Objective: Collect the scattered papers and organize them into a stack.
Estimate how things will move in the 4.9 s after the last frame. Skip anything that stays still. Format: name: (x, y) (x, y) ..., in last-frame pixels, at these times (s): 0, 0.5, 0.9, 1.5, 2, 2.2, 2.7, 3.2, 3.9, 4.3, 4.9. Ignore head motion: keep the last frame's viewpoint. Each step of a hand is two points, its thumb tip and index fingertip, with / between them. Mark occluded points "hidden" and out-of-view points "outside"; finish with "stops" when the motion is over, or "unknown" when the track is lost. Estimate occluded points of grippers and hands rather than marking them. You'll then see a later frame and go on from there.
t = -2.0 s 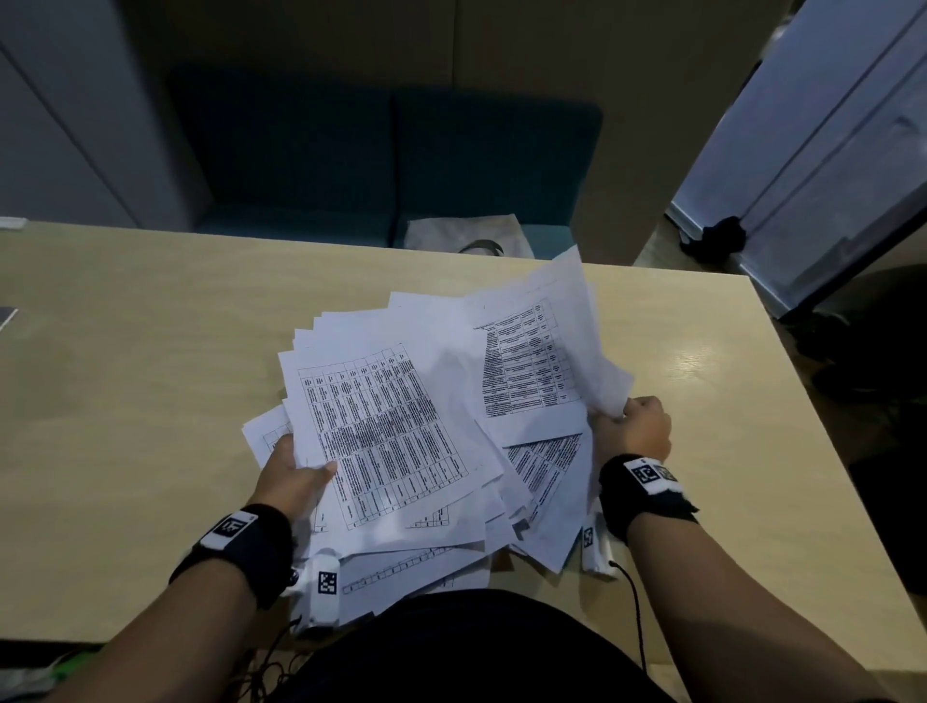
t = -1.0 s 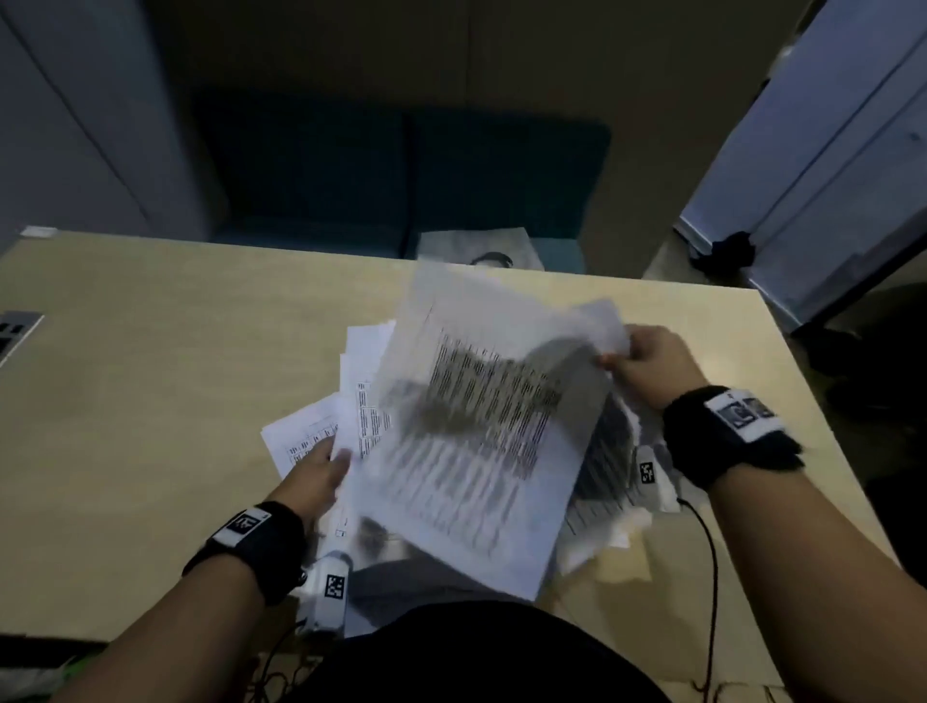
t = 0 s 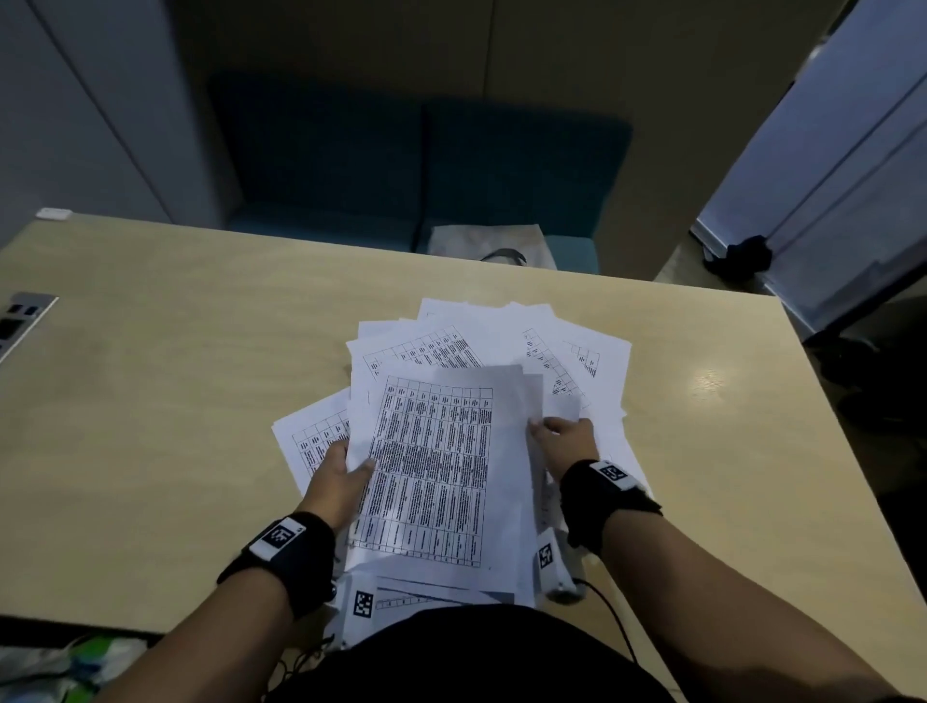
stack of printed papers: (435, 475) (436, 471) (434, 471) (441, 464) (437, 455) (435, 454) (435, 459) (438, 456) (440, 460) (450, 458) (350, 446)
left hand: (369, 459)/(364, 445) (360, 464)/(364, 449) (362, 463)/(362, 442) (380, 458)/(357, 406) (372, 430)/(353, 419) (366, 434)/(370, 432) (365, 443)/(367, 433) (375, 431)/(358, 441) (388, 455)/(354, 431) (415, 465)/(369, 426) (309, 474)/(264, 440)
right hand: (530, 418)/(547, 423) (551, 429)/(555, 419) (537, 450)/(539, 457) (570, 425)/(579, 389) (579, 401)/(573, 396) (630, 393)/(628, 394) (553, 446)/(554, 440) (541, 402)/(522, 405) (542, 456)/(544, 452) (520, 461)/(539, 443) (571, 415)/(611, 415)

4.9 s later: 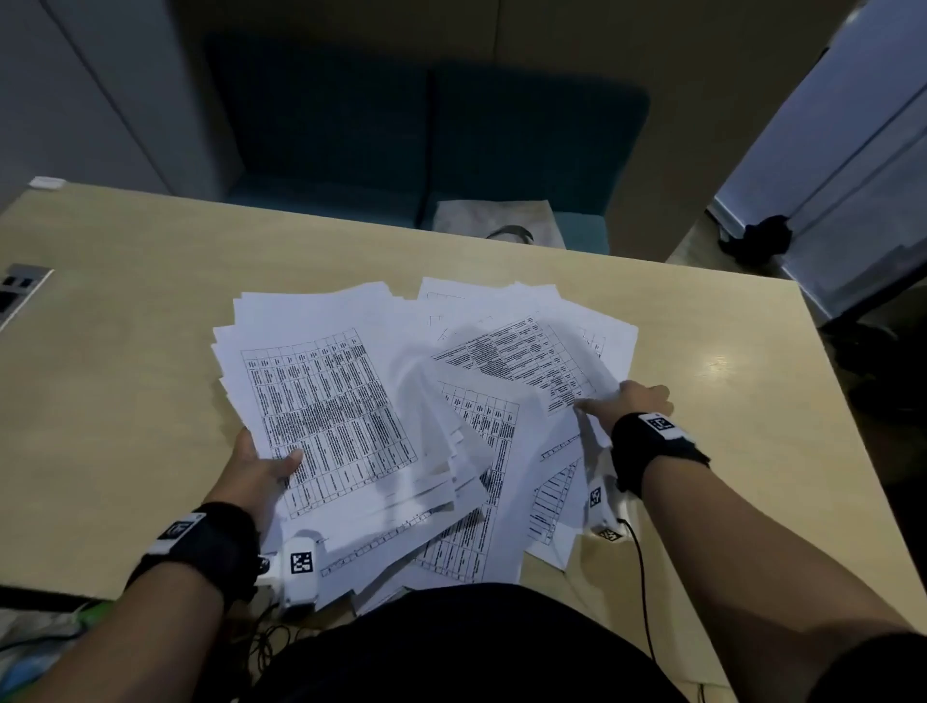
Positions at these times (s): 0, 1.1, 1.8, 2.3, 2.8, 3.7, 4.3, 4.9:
stack of printed papers: (348, 428) (369, 432) (375, 437) (378, 431) (383, 394) (435, 441) (441, 454) (442, 469)
bunch of printed sheets: (514, 406) (522, 390) (606, 330) (699, 257) (654, 359) (647, 284) (491, 435) (511, 392)
left hand: (305, 455)/(261, 419) (332, 446)/(276, 428) (333, 453)/(303, 412) (335, 449)/(304, 405) (346, 425)/(318, 378) (390, 450)/(374, 375) (398, 429)/(387, 443) (390, 431)/(383, 451)
right hand: (573, 401)/(614, 402) (549, 423)/(566, 420) (731, 341)/(715, 334) (805, 333)/(790, 321) (757, 387)/(747, 382) (740, 326)/(740, 335) (578, 423)/(614, 395) (564, 403)/(574, 409)

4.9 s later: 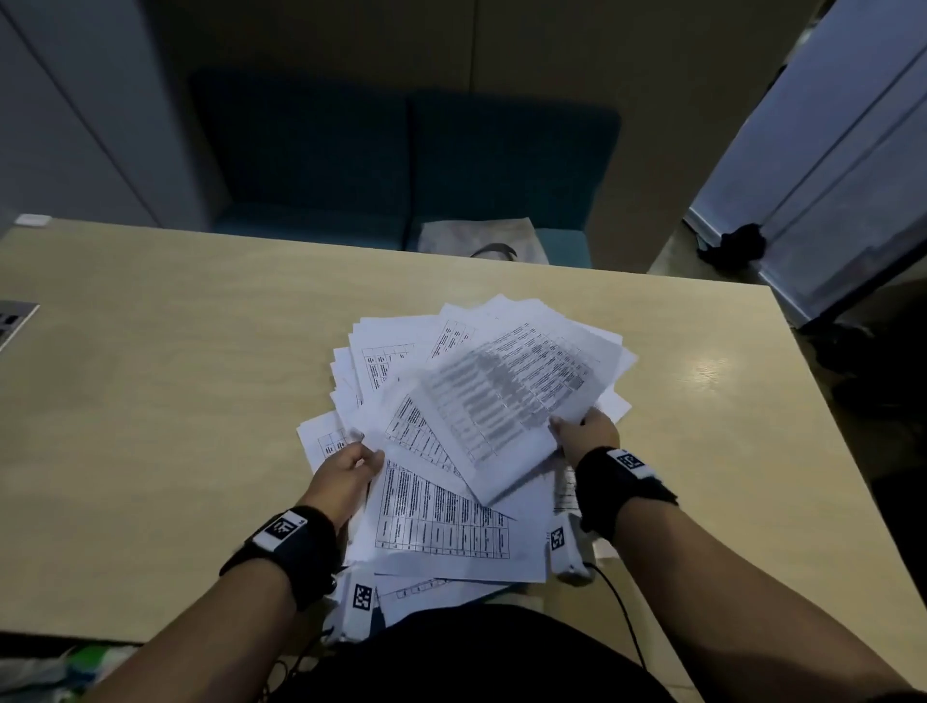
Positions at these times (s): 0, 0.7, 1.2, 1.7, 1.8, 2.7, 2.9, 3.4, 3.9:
stack of printed papers: (435, 486) (448, 471) (446, 467) (443, 464) (444, 466) (441, 464) (438, 471) (436, 462) (363, 448)
bunch of printed sheets: (500, 406) (455, 471) hidden hidden hidden hidden hidden hidden hidden
few printed sheets: hidden hidden (546, 440) (553, 383) (544, 399) (647, 287) (552, 327) (441, 476) hidden
bunch of printed sheets: hidden hidden hidden hidden hidden hidden hidden (562, 392) (514, 395)
left hand: (381, 450)/(374, 471) (397, 446)/(392, 457) (396, 453)/(383, 440) (379, 436)/(355, 429) (380, 438)/(354, 429) (381, 456)/(349, 427) (381, 457)/(347, 424) (412, 453)/(357, 418) (315, 463)/(280, 419)
right hand: (552, 414)/(562, 420) (533, 457)/(527, 431) (535, 402)/(548, 393) (605, 431)/(607, 428) (571, 462)/(567, 438) (735, 322)/(728, 323) (641, 340)/(636, 343) (498, 441)/(523, 416) (552, 415)/(608, 372)

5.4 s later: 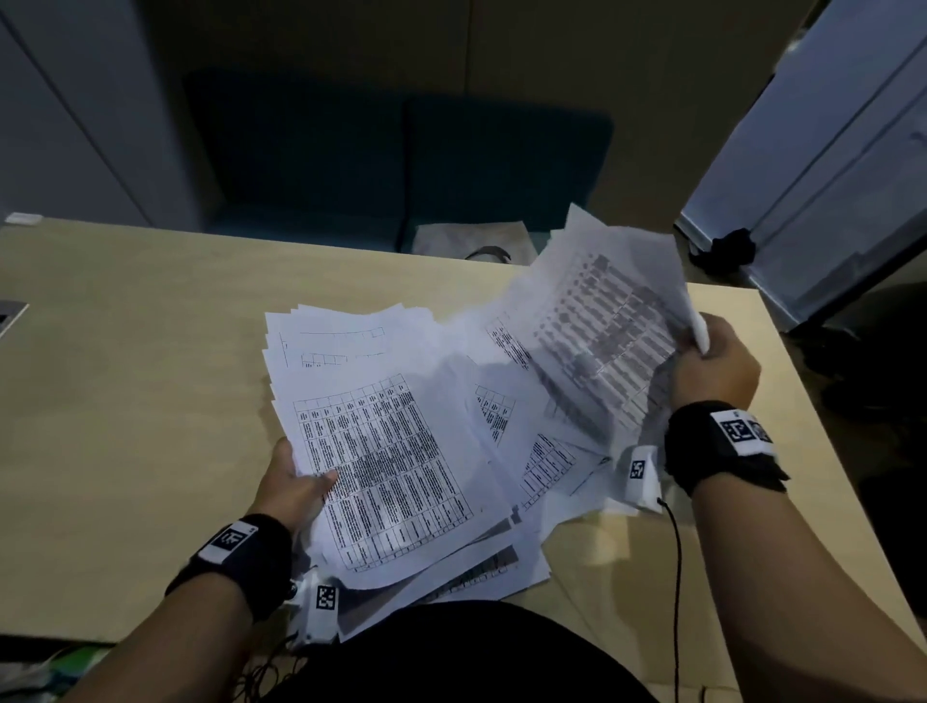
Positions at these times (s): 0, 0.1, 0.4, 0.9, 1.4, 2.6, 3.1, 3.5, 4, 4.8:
stack of printed papers: (391, 457) (391, 456) (397, 460) (406, 468) (410, 476) (419, 479) (420, 458) (397, 449) (360, 456) (381, 454)
bunch of printed sheets: (605, 330) (637, 313) (733, 218) (481, 327) (432, 328) (452, 426) (427, 432) hidden hidden hidden
few printed sheets: hidden hidden hidden hidden hidden hidden hidden (511, 421) (498, 411) (601, 300)
left hand: (338, 469)/(296, 431) (337, 469)/(297, 431) (341, 469)/(308, 434) (349, 457)/(358, 435) (351, 432)/(357, 422) (352, 451)/(359, 455) (345, 437)/(352, 447) (355, 468)/(328, 432) (311, 480)/(285, 448) (328, 480)/(314, 443)
right hand: (702, 347)/(686, 325) (736, 343)/(721, 316) (844, 291)/(847, 264) (554, 351)/(557, 336) (516, 373)/(500, 364) (546, 413)/(531, 404) (514, 421)/(524, 442) (503, 423)/(511, 421) (518, 421)/(541, 415) (691, 301)/(684, 298)

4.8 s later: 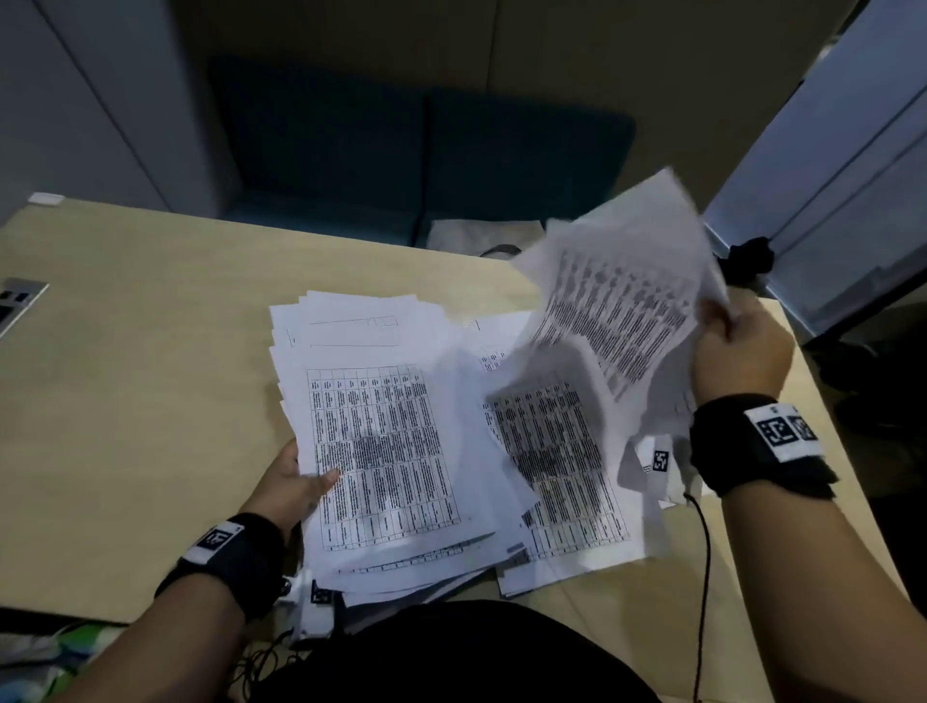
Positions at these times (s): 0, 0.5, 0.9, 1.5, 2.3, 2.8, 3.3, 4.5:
stack of printed papers: (391, 449) (396, 475) (411, 468) (407, 452) (399, 458) (401, 459) stops
few printed sheets: (623, 304) (452, 400) (415, 472) hidden hidden hidden hidden hidden
bunch of printed sheets: (558, 464) (558, 464) (558, 464) (546, 428) (593, 437) (581, 436) (583, 441) (580, 419)
left hand: (338, 473)/(325, 435) (358, 444)/(349, 426) (352, 473)/(335, 442) (353, 465)/(330, 435) (356, 467)/(323, 430) (350, 470)/(329, 432) stops
right hand: (717, 310)/(710, 307) (557, 334)/(555, 339) (490, 408)/(483, 367) (527, 435)/(543, 413) (613, 424)/(651, 417) (595, 445)/(663, 424) (601, 446)/(666, 421) (572, 389)/(617, 374)

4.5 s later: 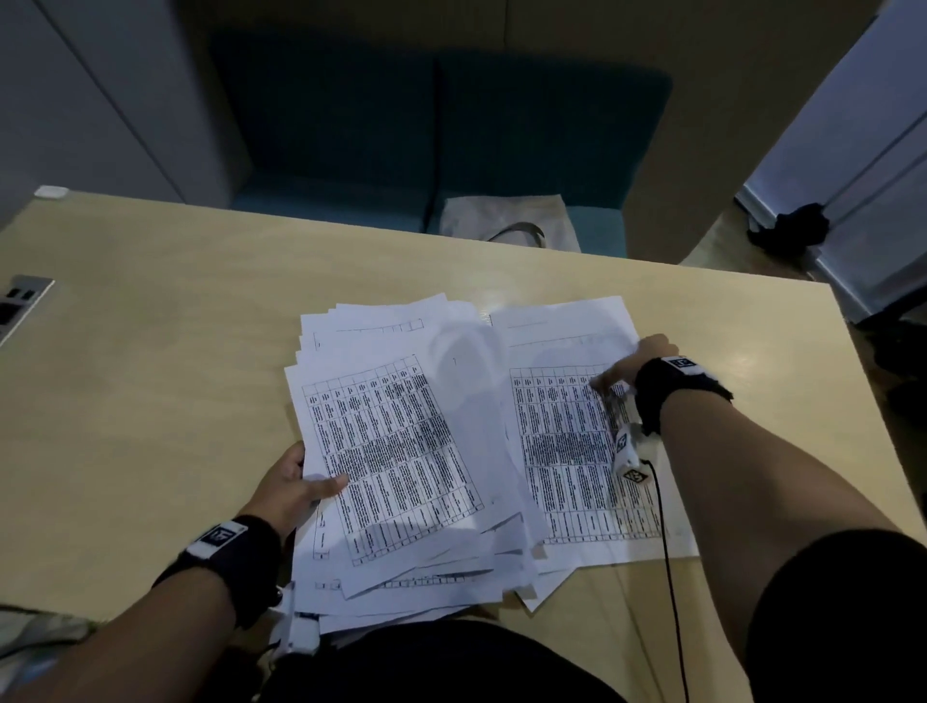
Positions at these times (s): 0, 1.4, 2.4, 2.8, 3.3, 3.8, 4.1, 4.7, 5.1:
stack of printed papers: (406, 461) (385, 479) (404, 467) (402, 477) (386, 466) (385, 463) (383, 465) (396, 469) (415, 468)
bunch of printed sheets: (579, 442) (622, 276) (370, 533) (274, 559) hidden hidden hidden hidden hidden
bunch of printed sheets: hidden (559, 461) (559, 461) (559, 461) (531, 451) (524, 452) (620, 365) (367, 497) (344, 515)
left hand: (349, 473)/(332, 432) (336, 478)/(362, 456) (339, 431)/(344, 418) (361, 460)/(292, 403) (318, 455)/(308, 434) (323, 462)/(318, 440) (322, 462)/(320, 429) (308, 421)/(305, 433) (326, 428)/(320, 414)
right hand: (584, 388)/(636, 370) (881, 270)/(915, 270) (546, 397)/(557, 389) (473, 409)/(483, 379) (573, 459)/(653, 484) (576, 470)/(601, 467) (747, 369)/(758, 361) (513, 446)/(558, 414) (503, 459)/(539, 428)

